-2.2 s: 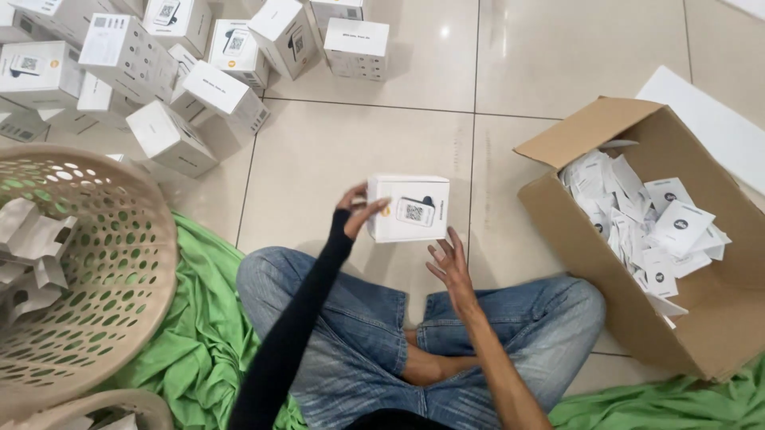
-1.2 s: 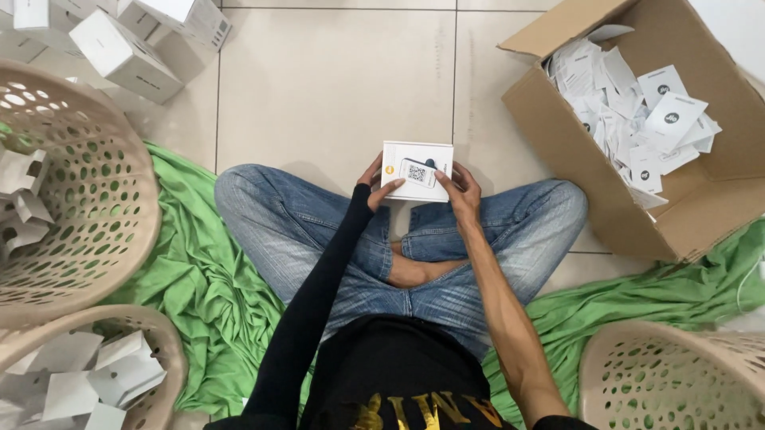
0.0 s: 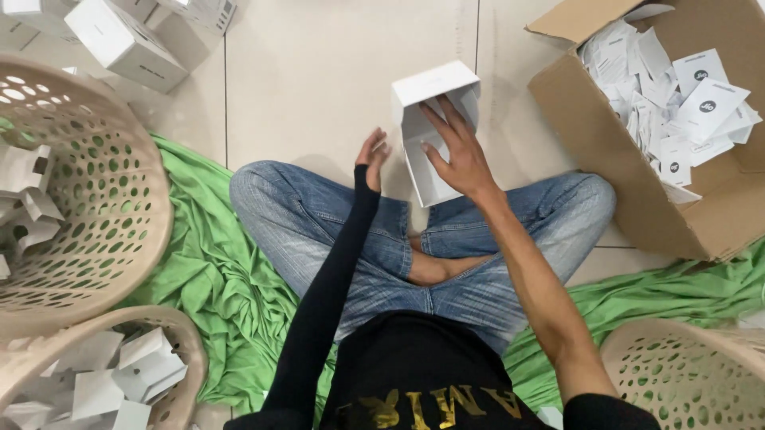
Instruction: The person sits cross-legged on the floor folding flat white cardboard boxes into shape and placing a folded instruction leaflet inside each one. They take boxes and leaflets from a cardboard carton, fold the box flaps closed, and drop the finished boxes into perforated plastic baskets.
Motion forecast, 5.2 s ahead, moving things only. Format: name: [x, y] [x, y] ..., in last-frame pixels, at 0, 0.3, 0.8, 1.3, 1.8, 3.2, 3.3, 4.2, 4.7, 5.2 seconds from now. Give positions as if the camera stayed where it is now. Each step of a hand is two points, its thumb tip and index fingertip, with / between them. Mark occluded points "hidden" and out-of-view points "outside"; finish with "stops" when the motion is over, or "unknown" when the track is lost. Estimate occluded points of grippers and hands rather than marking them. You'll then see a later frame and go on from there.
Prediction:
white product box with QR picture: [438, 149] [423, 153] [428, 132] stops
bunch of white instruction leaflets: hidden hidden hidden [674, 15] [653, 20] [661, 27] [666, 32] [701, 9] [663, 67] [646, 74]
left hand: [379, 143]/[372, 122] [410, 175]/[397, 144] [646, 97]/[681, 58] [659, 27]/[661, 17] [646, 17]/[644, 4] [658, 12]/[654, 4] [662, 16]/[658, 5] [695, 27]/[693, 21] [672, 47]/[666, 37] [655, 47]/[640, 41]
right hand: [423, 148]/[429, 102] [455, 154]/[450, 118] [705, 124]/[719, 113] [671, 77]/[681, 58] [670, 66]/[682, 53] [707, 119]/[714, 109] [744, 112]/[746, 115] [658, 138]/[676, 113] [663, 134]/[668, 114] [713, 119]/[725, 125]

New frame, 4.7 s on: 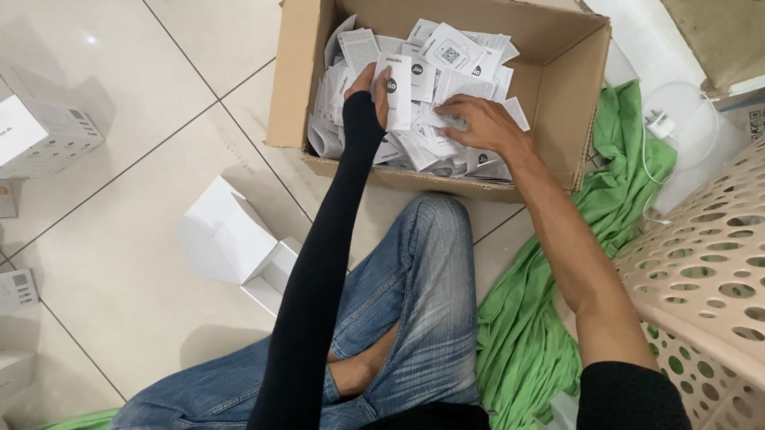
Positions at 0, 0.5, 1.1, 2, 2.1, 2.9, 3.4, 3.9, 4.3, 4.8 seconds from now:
bunch of white instruction leaflets: [393, 91] [392, 97] [395, 83] [403, 100] [404, 104] [312, 245] [297, 270] [308, 275] stops
left hand: [384, 73]/[376, 63] [376, 75]/[366, 72] [394, 72]/[390, 67] [398, 80]/[397, 73] [399, 84]/[394, 74] [317, 244]/[311, 228] [312, 270]/[288, 258] outside outside outside
right hand: [446, 134]/[439, 113] [467, 105]/[481, 103] [478, 131]/[482, 107] [470, 119]/[469, 109] [470, 127]/[473, 108] [314, 269]/[321, 216] [311, 302]/[295, 278] outside outside outside

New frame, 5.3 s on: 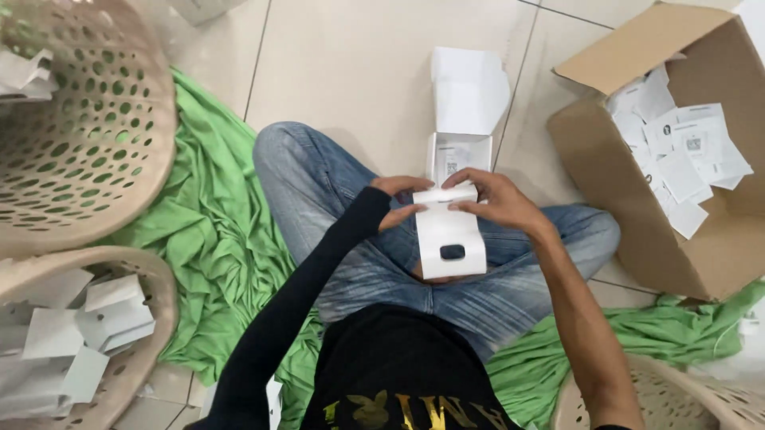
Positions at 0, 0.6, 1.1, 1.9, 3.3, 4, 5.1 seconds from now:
white cardboard insert with oval cutout: [449, 233] [478, 170] [469, 179] [351, 274] hidden hidden hidden
folded white cardboard insert with small hole: hidden hidden hidden hidden [484, 165] [466, 153] hidden
left hand: [419, 212]/[430, 177] [443, 149]/[450, 142] [442, 167]/[448, 157] [95, 364]/[46, 367] [450, 186]/[454, 134] [458, 119]/[436, 85] [459, 143]/[439, 101]
right hand: [453, 209]/[447, 190] [487, 155]/[482, 149] [475, 187]/[478, 170] [219, 310]/[215, 307] [510, 190]/[515, 140] [490, 116]/[514, 82] [492, 152]/[508, 115]

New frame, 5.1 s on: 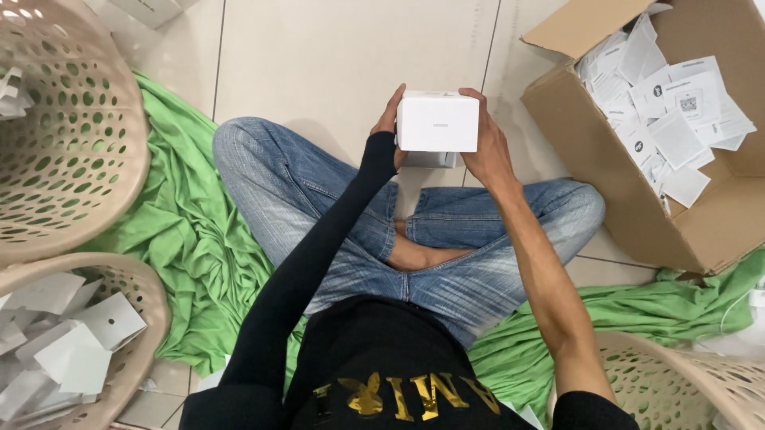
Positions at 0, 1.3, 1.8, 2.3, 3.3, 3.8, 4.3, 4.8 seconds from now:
white product box with QR picture: [436, 127] [438, 127] [437, 142] [446, 146] hidden hidden hidden hidden
white product box with QR picture: [149, 10] [149, 10] [149, 10] [149, 10] outside [408, 128] [424, 147] [427, 128]
left hand: [423, 124]/[398, 81] [402, 143]/[405, 91] [410, 172]/[412, 122] [385, 185]/[403, 150] outside [384, 141]/[375, 135] [443, 141]/[433, 81] [437, 140]/[451, 85]
right hand: [454, 131]/[465, 90] [458, 149]/[466, 101] [467, 165]/[467, 130] [481, 192]/[477, 159] [345, 163]/[342, 134] [440, 132]/[445, 116] [470, 163]/[473, 141] [626, 135]/[634, 119]

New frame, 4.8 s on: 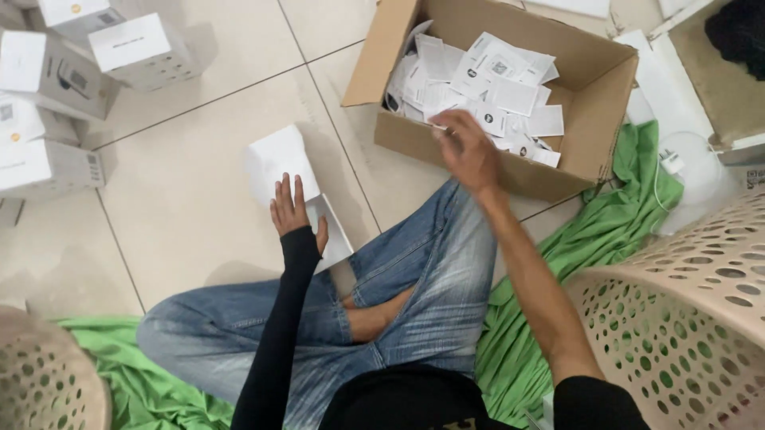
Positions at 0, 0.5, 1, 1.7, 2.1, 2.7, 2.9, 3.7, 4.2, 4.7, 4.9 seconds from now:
bunch of white instruction leaflets: hidden hidden [440, 78] [443, 59] [443, 74] [361, 204] [334, 247] [319, 235] stops
left hand: [322, 219]/[298, 177] [448, 98]/[451, 61] [438, 75]/[426, 58] [434, 65]/[436, 67] [442, 62]/[432, 55] [357, 189]/[352, 175] [311, 237]/[308, 223] [197, 405]/[154, 405] outside outside outside
right hand: [437, 135]/[433, 122] [474, 90]/[476, 83] [493, 82]/[506, 49] [474, 60]/[472, 56] [475, 70]/[473, 64] [366, 200]/[372, 166] [340, 230]/[344, 197] [195, 356]/[168, 343] outside outside outside

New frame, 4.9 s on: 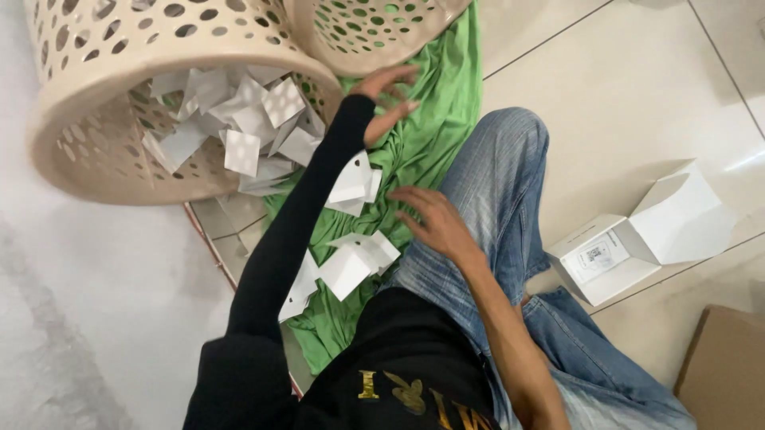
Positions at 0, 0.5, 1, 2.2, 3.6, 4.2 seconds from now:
white cardboard insert with oval cutout: hidden outside [597, 296] [623, 276] stops
folded white cardboard insert with small hole: hidden hidden hidden hidden [624, 315] [666, 278]
left hand: [411, 106]/[414, 66] outside [575, 263]/[574, 239] [558, 253]/[575, 248] [566, 307]/[613, 271] [624, 267]/[672, 235]
right hand: [398, 220]/[389, 199] [409, 198]/[404, 188] [613, 308]/[633, 286] [620, 263]/[623, 246] [629, 366]/[689, 329] [658, 312]/[709, 283]

